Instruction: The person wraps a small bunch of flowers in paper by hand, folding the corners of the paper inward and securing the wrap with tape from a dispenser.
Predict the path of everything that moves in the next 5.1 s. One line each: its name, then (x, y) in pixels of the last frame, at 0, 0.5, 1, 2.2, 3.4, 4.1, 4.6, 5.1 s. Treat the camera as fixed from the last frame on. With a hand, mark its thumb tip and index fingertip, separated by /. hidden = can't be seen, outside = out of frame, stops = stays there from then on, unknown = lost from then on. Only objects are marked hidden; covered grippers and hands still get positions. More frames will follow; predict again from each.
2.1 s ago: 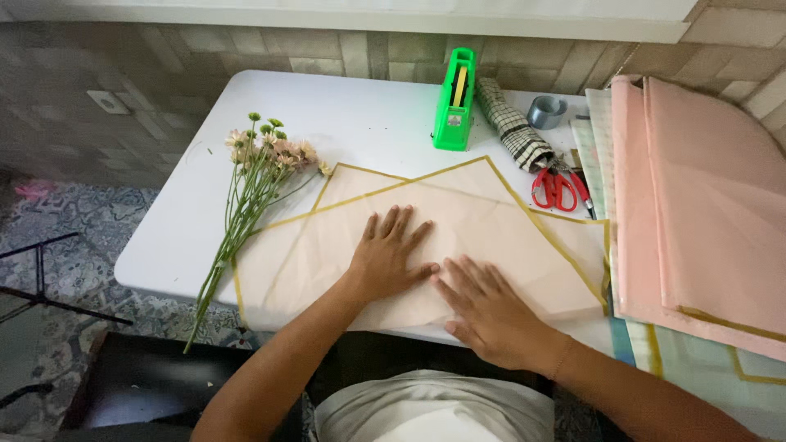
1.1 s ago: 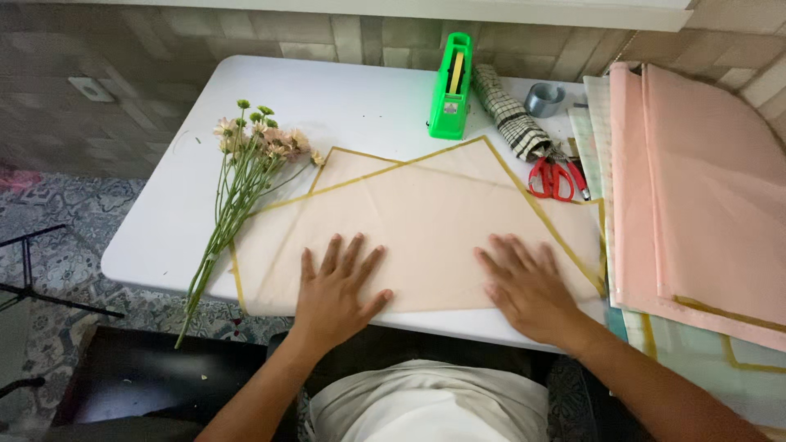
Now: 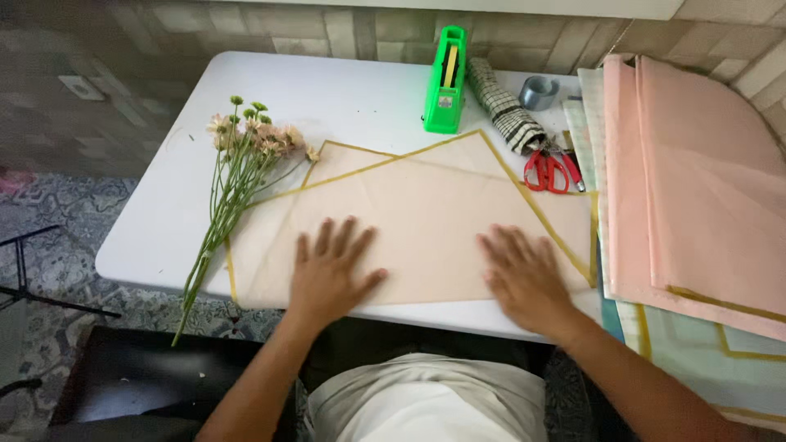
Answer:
small bunch of flowers: (238, 174) (238, 174) (238, 174) (238, 174) (375, 143) (388, 152) (384, 143) (389, 146)
left hand: (384, 272)/(373, 230) (360, 251)/(355, 223) (408, 259)/(398, 221) (345, 247)/(334, 215) (382, 243)/(372, 226) (406, 220)/(405, 221) (419, 216)/(403, 209) (414, 216)/(382, 193)
right hand: (489, 275)/(476, 241) (519, 265)/(514, 235) (355, 225)/(346, 197) (449, 244)/(431, 214) (425, 277)/(411, 251) (427, 260)/(414, 240) (420, 277)/(404, 246) (419, 282)/(411, 259)

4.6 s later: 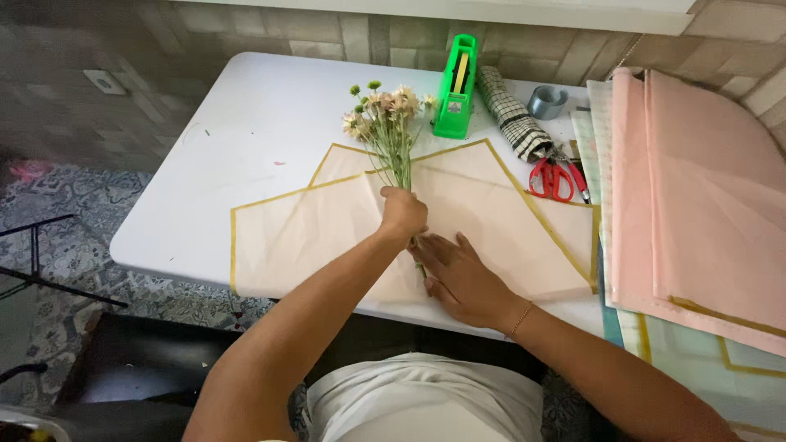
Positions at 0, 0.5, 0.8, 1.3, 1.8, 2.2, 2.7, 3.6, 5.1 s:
small bunch of flowers: (393, 146) (397, 148) (396, 151) (397, 152) (397, 149) (394, 115) stops
peach wrapping paper with gold trim: (415, 223) (415, 223) (415, 223) (415, 223) (415, 223) (415, 223) (413, 225) (449, 209) (453, 203)
left hand: (425, 220)/(410, 212) (420, 219)/(390, 195) (411, 230)/(399, 204) (406, 237)/(405, 211) (400, 236)/(405, 210) (250, 279)/(234, 294) (290, 223)/(288, 221) (462, 246)/(468, 230) (455, 282)/(469, 249)
right hand: (422, 278)/(408, 247) (421, 283)/(414, 260) (421, 283)/(414, 264) (415, 282)/(407, 251) (414, 273)/(405, 241) (412, 282)/(404, 245) (410, 279)/(404, 248) (428, 278)/(426, 285) (456, 87)/(463, 98)

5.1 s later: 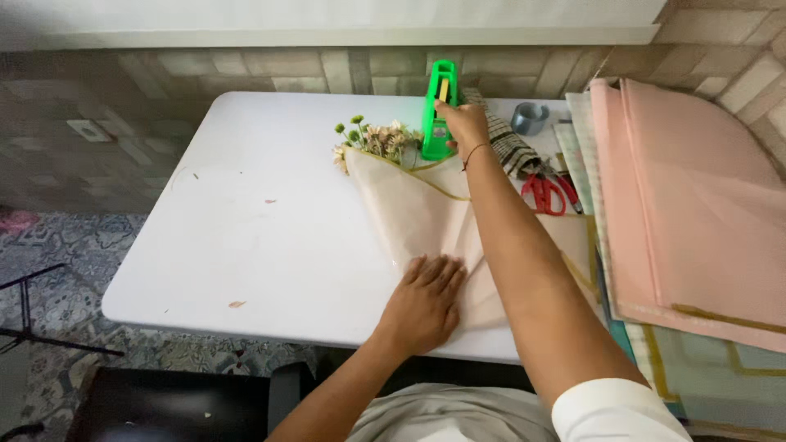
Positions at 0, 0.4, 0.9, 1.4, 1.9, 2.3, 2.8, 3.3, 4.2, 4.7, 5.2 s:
peach wrapping paper with gold trim: (442, 227) (442, 227) (442, 227) (442, 227) (442, 227) (442, 227) (442, 227) (442, 227) (461, 242) (427, 228) (421, 216)
piece of clear tape: hidden hidden (440, 121) (444, 200) (459, 273) (460, 272) (458, 276) (463, 279) hidden hidden hidden
left hand: (455, 305)/(465, 270) (453, 304)/(463, 270) (454, 304)/(463, 268) (452, 303)/(463, 268) (450, 307)/(471, 280) (450, 308)/(474, 284) (451, 312)/(479, 294) (453, 306)/(466, 276) (465, 349)/(457, 282) (444, 318)/(438, 297) (430, 301)/(426, 302)
right hand: (437, 108)/(445, 118) (438, 107)/(450, 113) (438, 130)/(437, 135) (448, 198)/(449, 202) (467, 277)/(463, 274) (467, 277)/(462, 274) (466, 278)/(466, 266) (471, 281)/(498, 275) (559, 277)/(547, 274) (427, 206)/(426, 212) (444, 236)/(437, 219)

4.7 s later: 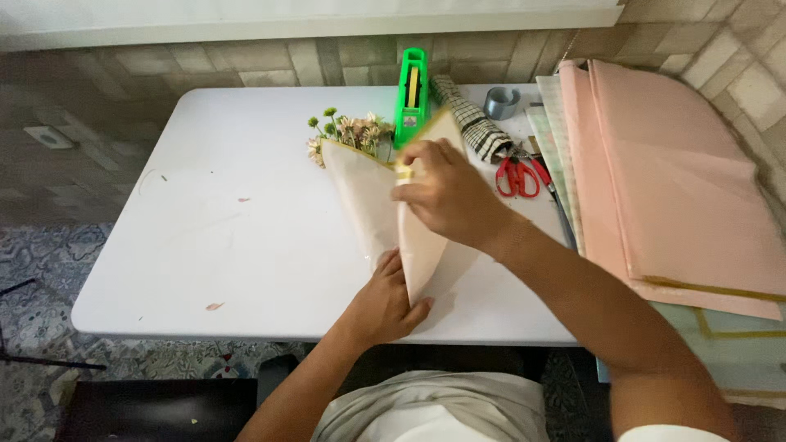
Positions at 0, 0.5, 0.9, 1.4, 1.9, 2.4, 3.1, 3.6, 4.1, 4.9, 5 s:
peach wrapping paper with gold trim: (405, 215) (399, 204) (393, 213) (381, 214) (374, 214) (367, 216) (369, 216) (367, 218) (362, 217) (362, 212) (363, 210)
left hand: (429, 304)/(422, 283) (414, 288)/(411, 289) (414, 292)/(413, 267) (357, 259)/(355, 241) (390, 283)/(369, 278) (361, 283)/(349, 265) (352, 272)/(342, 272) (354, 269)/(338, 266) (357, 266)/(362, 272) (329, 234)/(354, 238) (322, 229)/(350, 233)
right hand: (404, 194)/(404, 199) (424, 222)/(415, 206) (423, 254)/(418, 249) (399, 275)/(386, 249) (391, 279)/(378, 248) (382, 274)/(366, 242) (366, 282)/(351, 253) (361, 284)/(348, 256) (363, 275)/(352, 244) (350, 246)/(345, 213) (343, 235)/(341, 204)

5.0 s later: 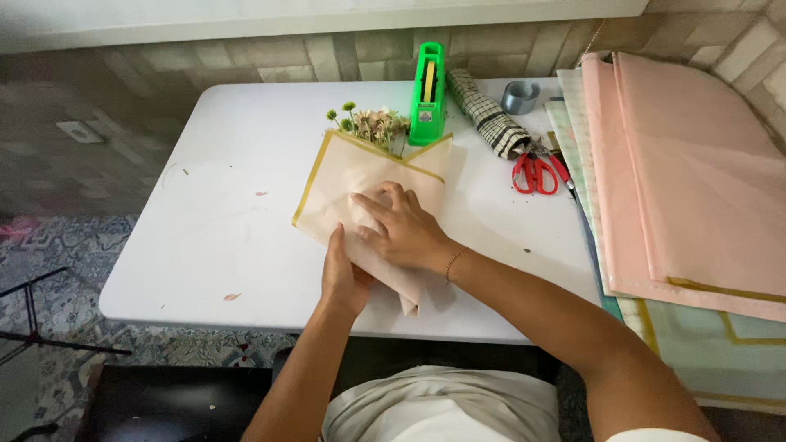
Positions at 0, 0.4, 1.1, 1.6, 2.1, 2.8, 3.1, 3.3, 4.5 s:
small bunch of flowers: (372, 126) (372, 126) (372, 126) (370, 125) (368, 124) (365, 112) (334, 126) (339, 126) (347, 137)
left hand: (337, 224)/(365, 228) (329, 222)/(357, 218) (337, 234)/(353, 235) (348, 234)/(363, 238) (391, 263)/(364, 236) (403, 249)/(397, 238) (382, 212)/(377, 206) (376, 203)/(370, 196) (379, 257)/(365, 244)
right hand: (358, 230)/(356, 199) (361, 227)/(362, 191) (415, 242)/(424, 246) (406, 246)/(406, 250) (400, 241)/(395, 247) (388, 272)/(390, 266) (397, 277)/(398, 266) (402, 274)/(402, 267) (404, 269)/(399, 261)

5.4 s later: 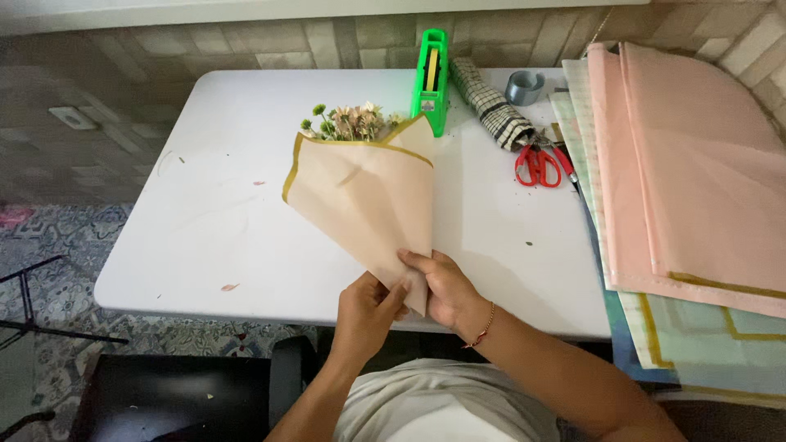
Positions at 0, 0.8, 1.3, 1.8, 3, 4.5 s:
small bunch of flowers: (351, 124) (353, 121) (348, 124) (349, 121) (365, 115) (353, 121)
peach wrapping paper with gold trim: (375, 203) (368, 204) (363, 209) (362, 206) (358, 201) (416, 184)
left hand: (404, 284)/(401, 289) (414, 294)/(411, 308) (407, 298)/(401, 307) (410, 293)/(417, 317) (374, 243)/(374, 236) (409, 250)/(417, 223)
right hand: (393, 253)/(391, 255) (404, 237)/(412, 267) (397, 241)/(396, 258) (395, 241)/(391, 252) (394, 247)/(388, 246) (415, 217)/(389, 234)

